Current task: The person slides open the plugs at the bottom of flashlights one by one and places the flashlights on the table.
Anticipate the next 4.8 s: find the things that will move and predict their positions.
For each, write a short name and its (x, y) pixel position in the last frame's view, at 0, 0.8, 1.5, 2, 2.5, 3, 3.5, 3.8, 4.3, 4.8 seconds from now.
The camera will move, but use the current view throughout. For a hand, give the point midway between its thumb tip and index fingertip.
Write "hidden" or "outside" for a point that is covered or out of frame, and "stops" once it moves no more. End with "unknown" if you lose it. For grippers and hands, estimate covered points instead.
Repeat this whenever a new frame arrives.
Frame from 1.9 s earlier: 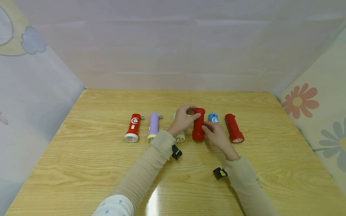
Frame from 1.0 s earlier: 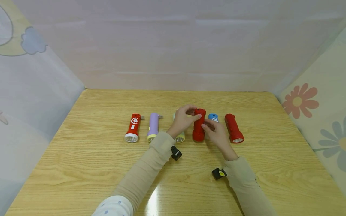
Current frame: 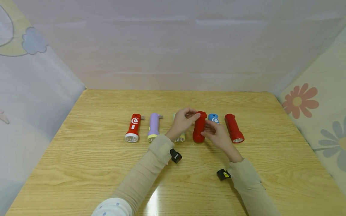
left hand: (203, 114) (203, 115) (203, 117) stops

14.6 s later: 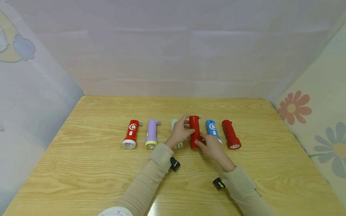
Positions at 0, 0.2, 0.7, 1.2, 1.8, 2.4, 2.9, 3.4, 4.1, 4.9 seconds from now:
left hand: (196, 122) (196, 122) (196, 123) (196, 124) (197, 127) (197, 131) (197, 128) (198, 125) (201, 130) (212, 121)
right hand: (201, 139) (201, 137) (201, 135) (200, 135) (199, 136) (198, 137) (200, 136) (208, 136) (225, 144) (229, 138)

